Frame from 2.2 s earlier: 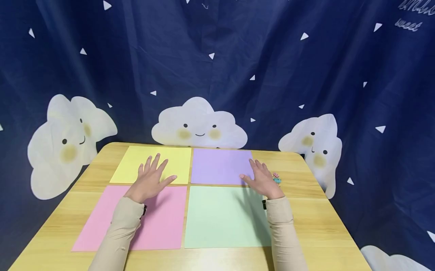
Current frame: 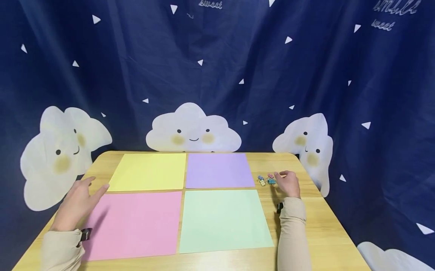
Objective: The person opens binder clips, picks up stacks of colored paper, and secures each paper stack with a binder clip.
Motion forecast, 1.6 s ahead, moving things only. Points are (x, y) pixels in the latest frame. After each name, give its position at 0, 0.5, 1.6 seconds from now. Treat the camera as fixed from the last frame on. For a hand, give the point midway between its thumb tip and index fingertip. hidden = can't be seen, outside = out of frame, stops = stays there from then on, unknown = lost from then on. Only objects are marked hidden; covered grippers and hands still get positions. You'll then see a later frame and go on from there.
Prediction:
right hand: (278, 175) (273, 182) (273, 185)

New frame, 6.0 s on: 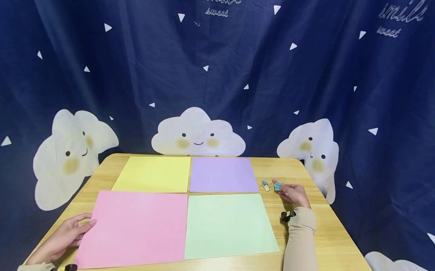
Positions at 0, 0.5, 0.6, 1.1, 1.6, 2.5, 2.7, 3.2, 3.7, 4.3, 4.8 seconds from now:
pink paper stack: hidden hidden hidden (133, 218) (138, 211) (156, 196) (158, 193) (166, 184) (172, 180) (177, 180) (178, 180)
teal binder clip: (277, 187) (278, 187) (278, 187) (279, 184) (284, 183) (280, 182) (280, 182) (280, 180) (281, 178) (273, 174) (266, 172)
right hand: (282, 187) (283, 186) (283, 186) (283, 185) (288, 185) (284, 181) (285, 181) (285, 180) (285, 178) (276, 174) (269, 171)

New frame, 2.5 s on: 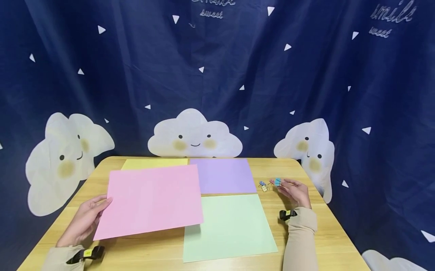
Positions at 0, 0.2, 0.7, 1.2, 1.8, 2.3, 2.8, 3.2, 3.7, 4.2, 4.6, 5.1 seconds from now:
pink paper stack: (152, 199) (154, 196) (162, 186) (168, 182) (174, 182) (174, 182) (175, 182) (176, 182) (177, 183) (178, 183) (180, 183) (182, 184)
teal binder clip: (277, 182) (277, 182) (277, 180) (278, 178) (270, 174) (263, 173) (258, 171) (254, 171) (250, 171) (244, 172) (240, 174) (233, 176)
left hand: (109, 199) (113, 195) (120, 186) (127, 181) (134, 181) (134, 180) (135, 180) (137, 180) (139, 181) (139, 180) (142, 181) (145, 181)
right hand: (281, 181) (282, 181) (282, 180) (281, 178) (273, 174) (266, 172) (262, 171) (261, 171) (259, 171) (254, 173) (250, 175) (243, 177)

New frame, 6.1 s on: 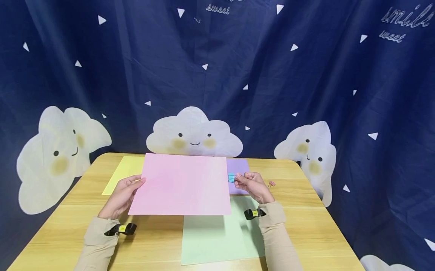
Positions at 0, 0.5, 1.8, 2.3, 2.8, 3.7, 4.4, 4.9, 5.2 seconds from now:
pink paper stack: (183, 184) (183, 183) (186, 184) (187, 184) (188, 183) (190, 183) stops
left hand: (144, 180) (144, 180) (148, 180) (149, 181) (150, 181) (151, 180) stops
right hand: (242, 179) (242, 179) (240, 179) (241, 179) (233, 173) (226, 179) stops

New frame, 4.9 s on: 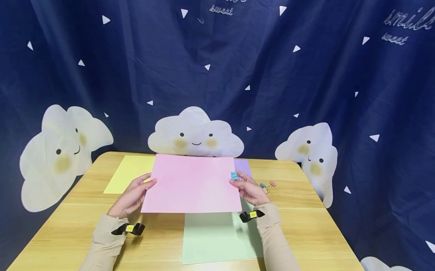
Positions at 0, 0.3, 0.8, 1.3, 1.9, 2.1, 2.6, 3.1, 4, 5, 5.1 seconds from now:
pink paper stack: (194, 183) (193, 184) (193, 185) (190, 186) (184, 189) (183, 190) (180, 191) (175, 193) (171, 197) (163, 204) (162, 204)
teal binder clip: (234, 175) (234, 176) (234, 178) (233, 179) (228, 180) (227, 180) (223, 181) (220, 183) (216, 186) (208, 191) (208, 192)
left hand: (155, 178) (155, 179) (154, 180) (152, 182) (145, 184) (144, 184) (139, 186) (131, 187) (129, 192) (115, 197) (114, 197)
right hand: (229, 178) (230, 179) (230, 180) (229, 182) (225, 183) (223, 183) (220, 184) (218, 185) (215, 189) (208, 194) (208, 195)

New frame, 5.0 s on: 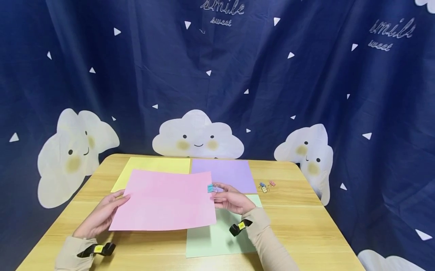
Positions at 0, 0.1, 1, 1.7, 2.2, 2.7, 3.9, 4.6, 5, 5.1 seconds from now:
pink paper stack: (168, 200) (167, 201) (159, 207) (154, 212) (153, 214) (151, 216) (147, 222) (141, 224) stops
teal binder clip: (210, 188) (210, 188) (202, 193) (198, 197) (197, 199) (195, 201) (190, 207) (184, 210) stops
left hand: (123, 194) (122, 194) (119, 201) (114, 205) (113, 207) (109, 209) (101, 218) (97, 221) (90, 221) (88, 220)
right hand: (210, 191) (210, 191) (203, 195) (198, 198) (197, 200) (194, 202) (190, 209) (185, 211) stops

